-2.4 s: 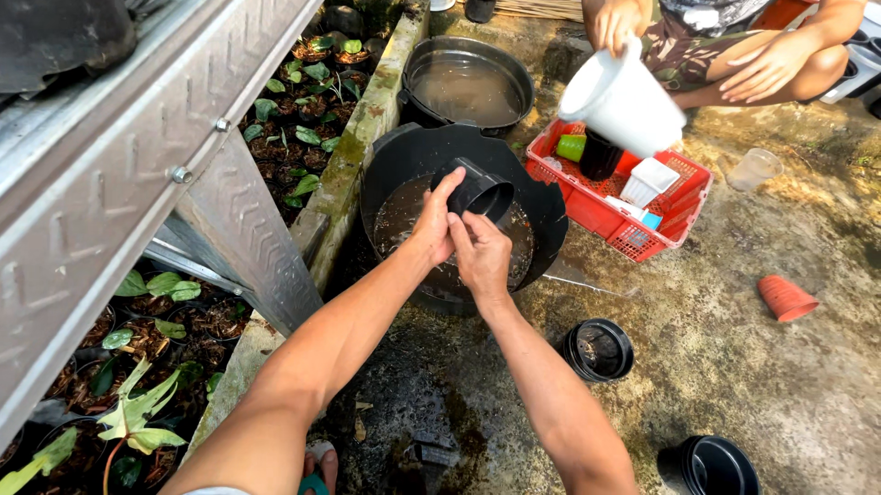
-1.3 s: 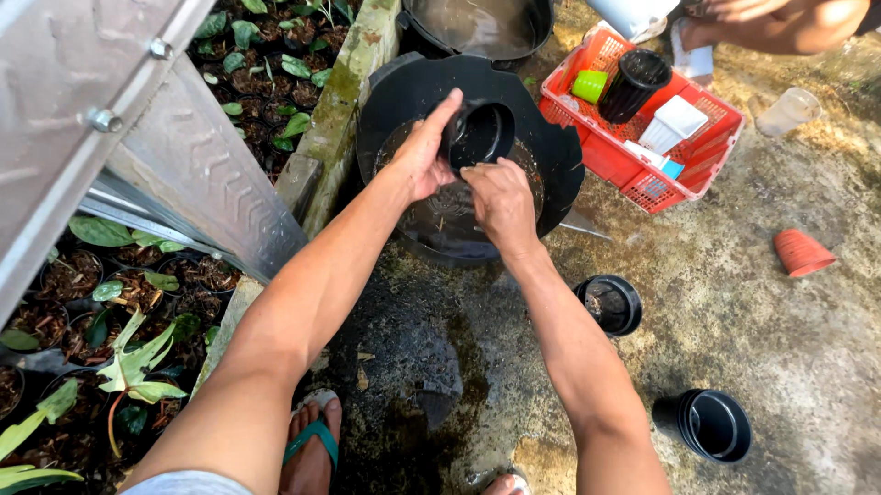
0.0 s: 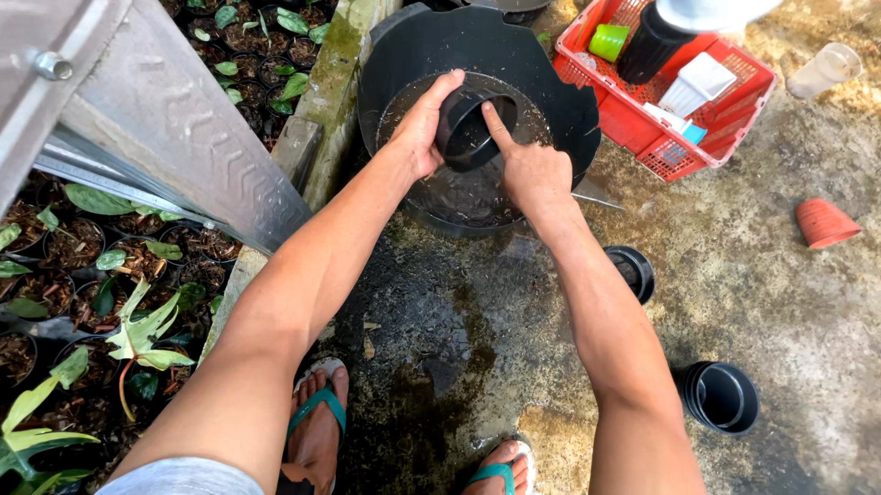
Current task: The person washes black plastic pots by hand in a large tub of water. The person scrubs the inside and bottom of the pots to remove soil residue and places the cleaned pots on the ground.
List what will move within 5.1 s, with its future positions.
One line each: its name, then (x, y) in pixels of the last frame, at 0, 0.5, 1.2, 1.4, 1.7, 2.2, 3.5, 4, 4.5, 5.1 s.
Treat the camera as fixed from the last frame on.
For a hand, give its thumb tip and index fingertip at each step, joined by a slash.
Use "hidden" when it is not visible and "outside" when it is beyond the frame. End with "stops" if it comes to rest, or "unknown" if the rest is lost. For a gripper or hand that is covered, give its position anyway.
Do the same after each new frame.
black plastic pot: (474, 127) (480, 119) (475, 138) (471, 122) (464, 125) (477, 122) (489, 125) (494, 117) (488, 128) (460, 124)
left hand: (458, 73)/(473, 95) (465, 72)/(471, 85) (474, 99)/(457, 108) (441, 77)/(463, 93) (430, 81)/(467, 102) (448, 88)/(468, 109) (458, 90)/(481, 110) (464, 84)/(484, 107) (473, 93)/(470, 105) (446, 83)/(455, 92)
right hand: (509, 170)/(489, 106) (439, 204)/(460, 141) (449, 206)/(456, 162) (455, 184)/(450, 142) (467, 160)/(465, 122) (447, 148)/(446, 125) (468, 154)/(455, 144) (476, 140)/(473, 133) (489, 161)/(493, 159) (466, 183)/(465, 122)

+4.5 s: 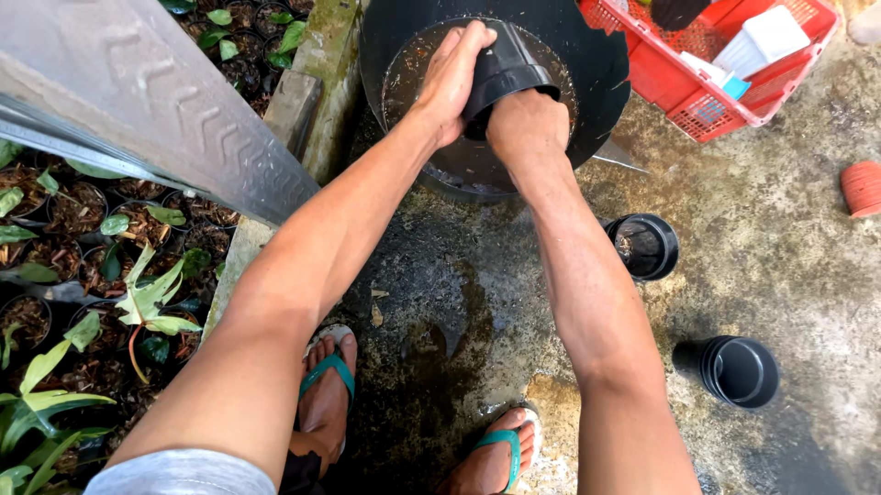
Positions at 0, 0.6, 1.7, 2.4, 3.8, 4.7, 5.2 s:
black plastic pot: (507, 76) (474, 72) (469, 63) (476, 85) (426, 66) (460, 92) (457, 97)
left hand: (489, 33)/(486, 48) (458, 21)/(468, 33) (417, 17)/(440, 14) (444, 41)/(468, 75) (450, 87)/(404, 35) (462, 124)/(446, 43) (458, 122)/(446, 50)
right hand: (506, 115)/(511, 112) (480, 141)/(480, 69) (449, 154)/(467, 70) (481, 82)/(478, 66) (522, 124)/(516, 128) (467, 81)/(473, 70) (481, 84)/(473, 91)

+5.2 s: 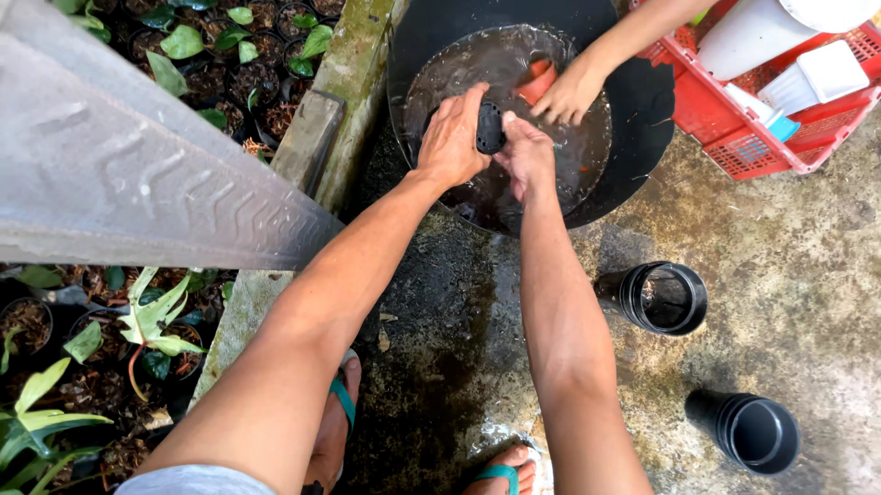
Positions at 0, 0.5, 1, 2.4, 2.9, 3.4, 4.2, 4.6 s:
black plastic pot: (485, 128) (465, 119) (467, 115) (522, 112) (582, 82) (615, 103) (609, 112) (609, 127)
left hand: (483, 158)/(479, 82) (470, 89)/(448, 65) (458, 81)/(436, 74) (513, 98)/(499, 59) (568, 86)/(547, 24) (586, 112)/(562, 55) (583, 120)/(561, 63) (585, 167)/(563, 51)
right hand: (511, 115)/(502, 120) (551, 159)/(542, 155) (555, 137)/(544, 139) (543, 95)/(535, 102) (586, 125)/(646, 43) (669, 115)/(691, 71) (623, 156)/(679, 77) (634, 153)/(668, 104)

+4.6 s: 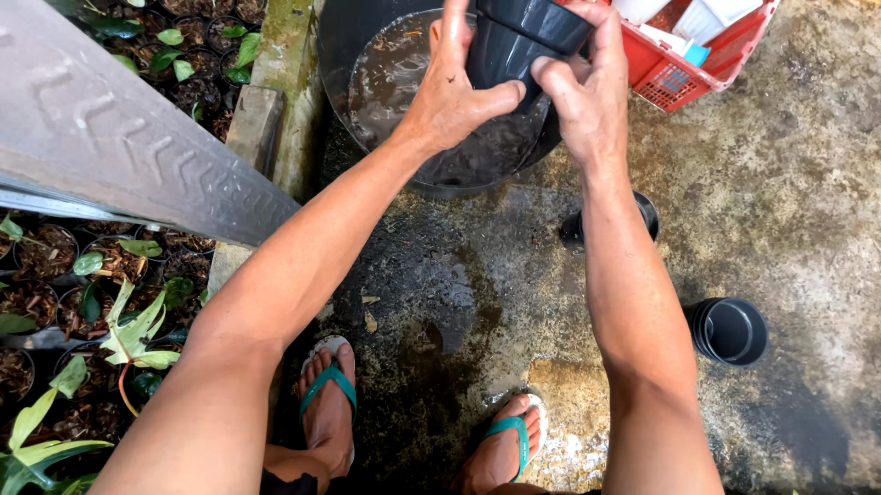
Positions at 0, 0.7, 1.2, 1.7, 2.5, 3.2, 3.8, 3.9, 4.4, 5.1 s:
black plastic pot: (523, 48) (515, 56) (519, 53) (521, 52) (518, 49) (513, 61) (506, 66) (504, 71) (507, 82) (476, 59)
left hand: (514, 94)/outside (509, 99)/outside (513, 101)/outside (512, 101)/outside (508, 101)/outside (513, 113)/(471, 5) (499, 124)/(472, 25) (505, 124)/(474, 21) (512, 142)/(477, 20) (455, 58)/(450, 43)
right hand: (550, 65)/(566, 12) (546, 69)/(553, 28) (548, 70)/(552, 34) (553, 71)/(555, 29) (541, 74)/(551, 27) (526, 86)/(539, 41) (510, 85)/(537, 80) (506, 82)/(541, 83) (499, 67)/(536, 99) (467, 103)/(472, 91)

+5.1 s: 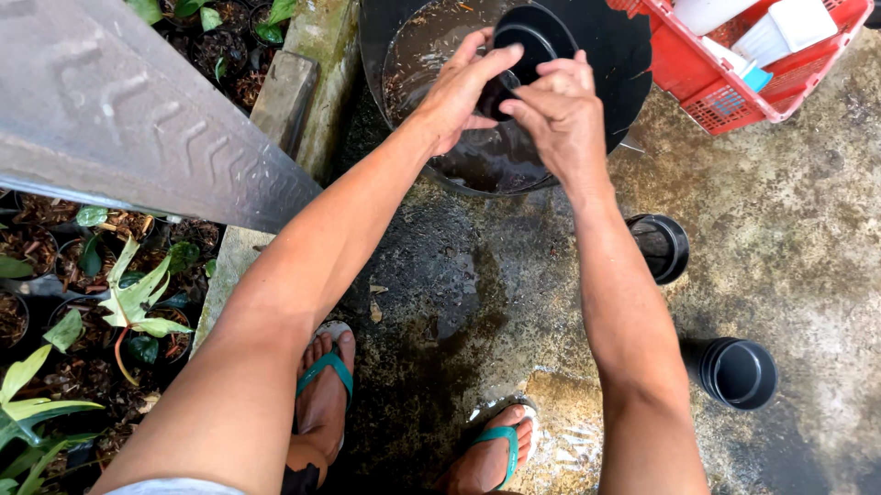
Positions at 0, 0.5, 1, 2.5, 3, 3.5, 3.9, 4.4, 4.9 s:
black plastic pot: (527, 58) (456, 43) (446, 80) (500, 71) (532, 55) (572, 93) (661, 180) (754, 392) (717, 373)
left hand: (506, 53)/(499, 33) (445, 66)/(420, 3) (438, 72)/(414, 39) (496, 74)/(489, 26) (505, 55)/outside (517, 36)/(508, 47) (485, 110)/(483, 117) (490, 103)/(477, 129) (484, 121)/(471, 126)
right hand: (511, 105)/(518, 92) (533, 106)/(524, 101) (510, 48)/(489, 52) (568, 90)/(566, 85) (612, 100)/(623, 76) (625, 125)/(606, 125) (763, 210)/(742, 214) (785, 414)/(789, 416) (716, 328)/(724, 334)

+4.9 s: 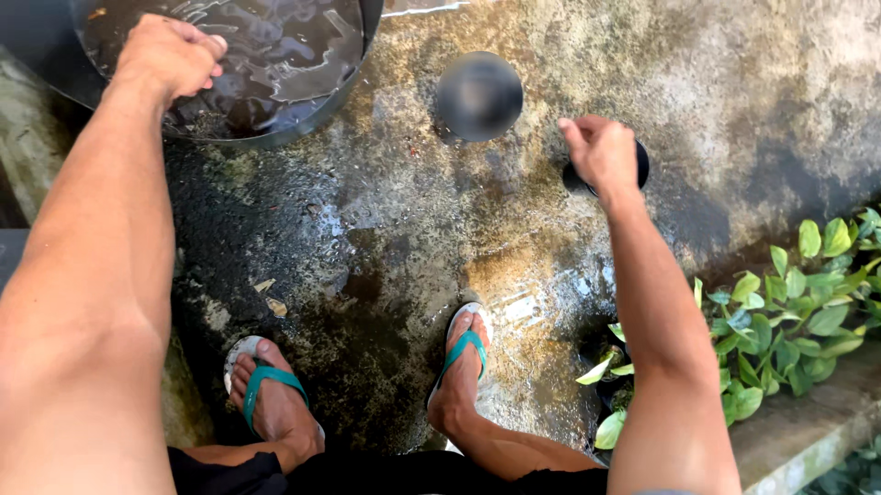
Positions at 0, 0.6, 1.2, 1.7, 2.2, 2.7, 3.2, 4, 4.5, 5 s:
black plastic pot: (479, 95) (483, 104) (499, 48) outside outside outside outside outside outside outside
left hand: (220, 43)/(215, 57) (228, 45)/(224, 54) (242, 21)/(243, 30) outside outside outside outside outside outside outside
right hand: (564, 122)/(576, 125) (514, 101)/(517, 97) (545, 41)/(538, 37) outside outside/(223, 6) outside (143, 27)/(153, 8) (182, 24)/(154, 3) (133, 8)/outside (151, 37)/(126, 10)

